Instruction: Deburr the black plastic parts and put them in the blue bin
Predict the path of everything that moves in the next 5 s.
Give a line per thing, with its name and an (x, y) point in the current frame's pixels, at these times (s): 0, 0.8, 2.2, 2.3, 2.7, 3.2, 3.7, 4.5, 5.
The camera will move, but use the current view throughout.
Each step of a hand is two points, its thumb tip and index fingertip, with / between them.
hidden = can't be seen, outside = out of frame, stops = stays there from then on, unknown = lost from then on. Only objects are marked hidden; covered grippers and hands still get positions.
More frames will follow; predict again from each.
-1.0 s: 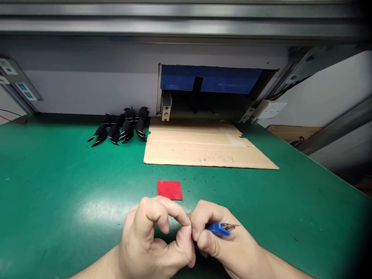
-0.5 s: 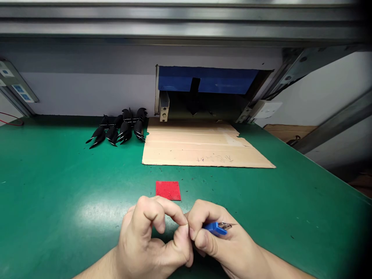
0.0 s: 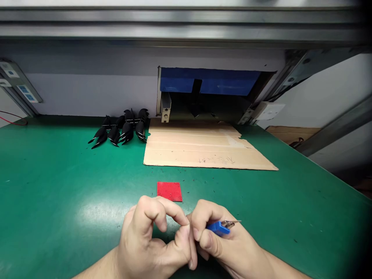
blue utility knife: (219, 228) (216, 227) (217, 225) (215, 224) (218, 224) (218, 225) (215, 225) (213, 226) (215, 220)
left hand: (180, 224)/(162, 231) (180, 220)/(160, 229) (182, 223)/(161, 230) (185, 225)/(162, 231) (186, 228)/(163, 235) (189, 231)/(164, 235) (185, 227)/(161, 233) (183, 222)/(161, 227) (187, 223)/(164, 230)
right hand: (199, 234)/(199, 240) (197, 235)/(199, 241) (201, 229)/(200, 236) (204, 227)/(202, 235) (213, 235)/(209, 242) (211, 233)/(207, 240) (203, 232)/(202, 240) (198, 230)/(199, 237) (208, 223)/(204, 232)

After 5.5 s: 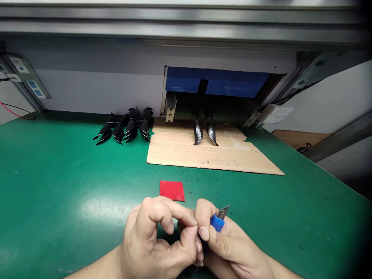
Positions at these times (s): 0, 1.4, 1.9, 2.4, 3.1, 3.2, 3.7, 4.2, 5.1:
blue utility knife: (217, 223) (223, 221) (224, 226) (224, 234) (227, 239) (227, 238) (223, 240) stops
left hand: (189, 224)/(169, 232) (184, 222)/(168, 225) (189, 230)/(174, 243) (189, 226)/(175, 247) (189, 226)/(177, 241) (190, 227)/(177, 246) (187, 224)/(177, 246) (187, 224)/(174, 250) (184, 224)/(172, 249)
right hand: (211, 227)/(207, 235) (221, 222)/(217, 233) (216, 228)/(215, 241) (210, 230)/(208, 245) (208, 237)/(209, 249) (208, 234)/(209, 246) (202, 237)/(206, 248) (201, 239)/(203, 251) (200, 237)/(204, 250)

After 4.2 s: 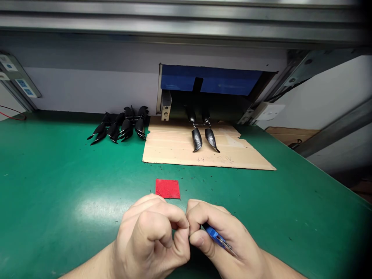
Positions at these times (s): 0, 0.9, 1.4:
left hand: (181, 220)/(166, 246) (178, 220)/(165, 245) (179, 218)/(164, 238)

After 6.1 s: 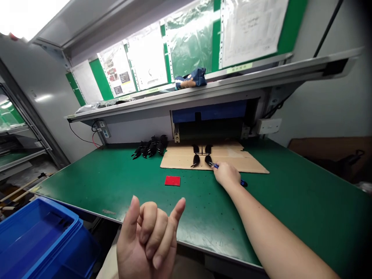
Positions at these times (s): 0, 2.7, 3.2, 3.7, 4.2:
blue utility knife: (229, 174) (196, 176) (217, 176) (208, 171) (208, 171)
red sanding pad: (173, 181) (173, 181) (173, 181) (169, 178) (181, 165)
black wing-shaped plastic molding: (202, 157) (151, 164) (141, 158) (139, 168) (142, 173)
black plastic runner sprue: (202, 154) (151, 164) (139, 161) (138, 164) (144, 167)
left hand: (133, 199)/(138, 245) (144, 165)/(152, 165) (145, 158)/(150, 158) (146, 161)/(151, 158) (150, 165)/(159, 165)
right hand: (214, 166)/(217, 166) (186, 170)/(180, 168) (190, 176)/(191, 166) (170, 182)/(166, 175) (183, 161)/(179, 160)

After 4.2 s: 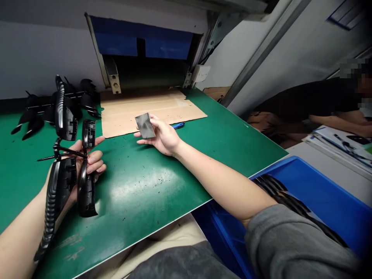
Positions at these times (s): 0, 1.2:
red sanding pad: (145, 126) (119, 140)
black wing-shaped plastic molding: (69, 167) (72, 180)
black plastic runner sprue: (67, 153) (93, 159)
left hand: (84, 143)/(104, 137) (110, 150)/(96, 175)
right hand: (149, 119)/(141, 118) (127, 155)/(104, 151)

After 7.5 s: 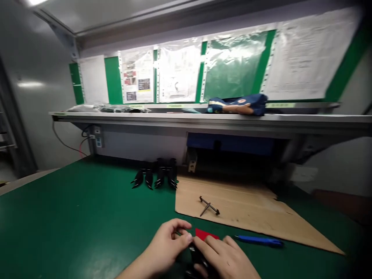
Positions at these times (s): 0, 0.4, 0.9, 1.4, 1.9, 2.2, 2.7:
blue utility knife: (260, 241) (260, 241) (260, 241) (260, 241) (260, 241) (251, 240) (234, 238)
black plastic runner sprue: (209, 206) (209, 206) (207, 216) (98, 175) hidden hidden hidden
short black plastic part: (199, 257) (237, 225) (243, 235) (244, 259) (205, 226) (185, 220) (188, 243)
left hand: (195, 237)/(191, 229) (200, 233)/(200, 223) (192, 214)/(188, 214) (209, 237)/(205, 222) (212, 221)/(211, 219) (186, 212)/(182, 203) (197, 235)/(198, 253)
right hand: (199, 257)/(193, 240) (230, 221)/(229, 211) (234, 232)/(228, 215) (239, 257)/(223, 229) (237, 222)/(231, 214) (248, 239)/(250, 240) (227, 231)/(227, 235)

